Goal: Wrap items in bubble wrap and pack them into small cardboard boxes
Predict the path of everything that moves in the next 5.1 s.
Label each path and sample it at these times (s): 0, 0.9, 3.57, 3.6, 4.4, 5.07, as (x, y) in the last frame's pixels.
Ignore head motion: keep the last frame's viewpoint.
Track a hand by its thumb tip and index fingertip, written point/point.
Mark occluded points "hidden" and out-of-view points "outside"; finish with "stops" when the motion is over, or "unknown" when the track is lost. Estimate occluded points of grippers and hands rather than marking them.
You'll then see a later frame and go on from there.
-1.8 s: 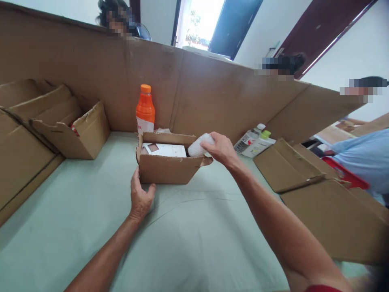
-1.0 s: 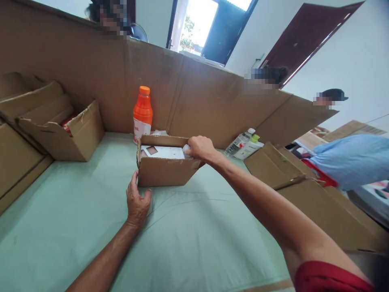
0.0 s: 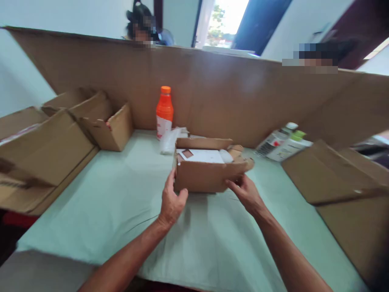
small cardboard box holding a white carton: (207, 169) (91, 152) (98, 161) stops
rolled piece of bubble wrap: (226, 156) (87, 134) hidden hidden hidden hidden
small cardboard box holding a white carton: (359, 235) hidden outside (388, 268) (227, 206) (200, 170)
left hand: (183, 188)/(174, 169) (88, 189)/(65, 182) (116, 219)/(118, 211) (116, 219)/(118, 211) (176, 213)/(169, 194) (172, 189)/(167, 182)
right hand: (223, 179)/(225, 176) (108, 168)/(111, 154) outside (388, 258)/outside (247, 248)/(243, 229) (216, 197)/(213, 191)

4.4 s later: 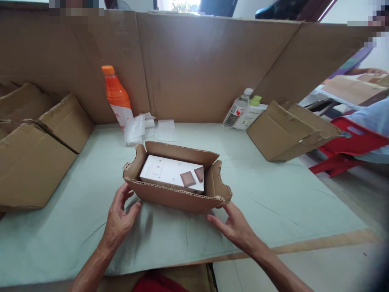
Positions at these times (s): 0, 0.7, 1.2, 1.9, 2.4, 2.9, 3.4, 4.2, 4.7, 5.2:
small cardboard box holding a white carton: (176, 180) (159, 153) (141, 154) stops
bubble wrap strip: (166, 130) (166, 130) (175, 134) (199, 146) (189, 202) (189, 204) (188, 199) (184, 220) (180, 218) (176, 220)
left hand: (138, 200)/(132, 183) (137, 177)/(133, 171) (131, 183)/(123, 179) (132, 183)/(120, 173) (159, 247)/(166, 226) (170, 239)/(175, 217) (171, 224)/(172, 204) (170, 245)/(178, 228) (169, 247)/(176, 230) (161, 232)/(156, 210)
right hand: (209, 214)/(206, 198) (181, 175)/(180, 170) (176, 141)/(173, 140) (223, 159)/(215, 160) (206, 252)/(198, 236) (205, 234)/(200, 234) (194, 242)/(189, 233) (193, 247)/(186, 236) (190, 245)/(182, 236) (183, 238)/(176, 227)

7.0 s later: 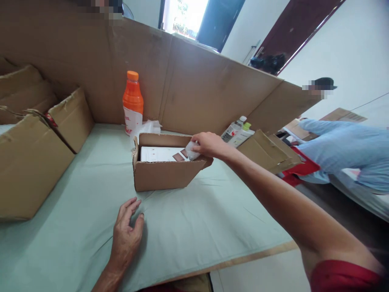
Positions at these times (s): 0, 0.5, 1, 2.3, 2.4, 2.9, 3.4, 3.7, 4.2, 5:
small cardboard box holding a white carton: (168, 165) (168, 165) (168, 165) (116, 182) (117, 183) (98, 139) (82, 118) (81, 119) (95, 122) (95, 122)
bubble wrap strip: (193, 150) (192, 153) (191, 155) (134, 198) (137, 198) hidden hidden hidden hidden hidden
left hand: (141, 213)/(141, 203) (142, 213)/(142, 204) (142, 189)/(120, 167) (94, 204)/(94, 195) (96, 211)/(98, 199) (82, 167)/(84, 165) (97, 160)/(86, 151) (96, 163)/(89, 153) (124, 184)/(122, 177) (157, 246)/(164, 231)

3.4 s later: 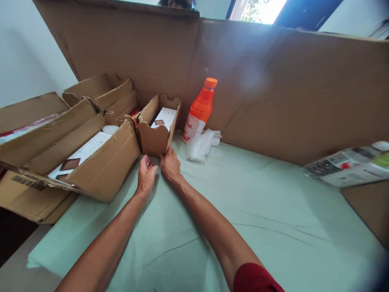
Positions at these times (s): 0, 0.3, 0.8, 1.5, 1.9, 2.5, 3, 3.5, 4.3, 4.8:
small cardboard box holding purple tissue packs: (371, 213) (371, 213) (371, 213) outside (282, 226) (242, 227) (210, 213) (212, 209) (215, 198) (236, 193)
bubble wrap strip: (200, 145) (200, 145) (200, 145) (200, 145) (200, 145) (200, 145) (200, 145) (238, 130) (330, 238) (330, 238)
left hand: (157, 165)/(149, 154) (155, 168)/(150, 157) (176, 198)/(173, 187) outside/(222, 286) (222, 290)/(219, 254) (232, 272)/(219, 236) (191, 234)/(183, 210) unknown
right hand: (163, 155)/(167, 148) (161, 162)/(165, 153) (185, 264)/(181, 247) outside outside outside/(317, 256) (249, 173)/(241, 171) (251, 146)/(250, 146) (268, 263)/(264, 222) (266, 245)/(262, 210)

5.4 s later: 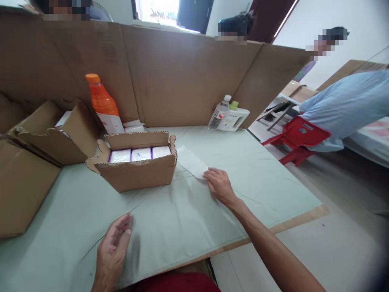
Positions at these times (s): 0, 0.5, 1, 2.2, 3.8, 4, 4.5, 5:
small cardboard box holding purple tissue packs: (137, 163) (137, 163) (137, 163) (137, 163) (137, 163) (137, 163) (146, 158) (140, 172)
bubble wrap strip: (193, 163) (189, 237) (148, 229) (148, 234) (136, 152) (135, 151) (137, 148) (125, 170)
left hand: (131, 227)/(127, 217) (179, 211)/(177, 209) (105, 237)/(94, 223) (124, 239)/(118, 234) unknown
right hand: (209, 180)/(201, 179) (228, 258)/(219, 271) (195, 222)/(183, 224) (182, 211)/(181, 189) (164, 140)/(165, 148) (162, 146)/(158, 153) (169, 169)/(172, 160) (164, 173)/(169, 168)

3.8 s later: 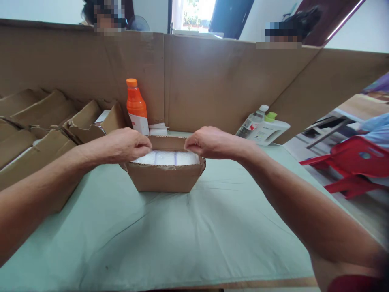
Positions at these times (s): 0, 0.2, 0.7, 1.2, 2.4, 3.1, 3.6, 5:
small cardboard box holding purple tissue packs: (165, 167) (165, 167) (170, 164) (164, 178) (64, 170) (68, 170) stops
bubble wrap strip: (166, 158) (166, 158) (166, 154) (152, 175) (62, 166) (58, 169) stops
right hand: (193, 149)/(192, 157) (189, 154)/(184, 162) (192, 179)/(195, 170) (187, 183)/(191, 177) (106, 201)/(106, 181) (138, 245)/(135, 220) (176, 211)/(177, 192) (168, 285)/(161, 254)

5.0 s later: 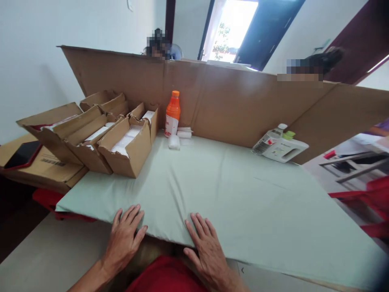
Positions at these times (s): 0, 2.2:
bubble wrap strip: (127, 140) (179, 132)
left hand: (143, 223)/(145, 211) (159, 186)/(165, 181)
right hand: (186, 246)/(184, 220) (169, 114)/(166, 114)

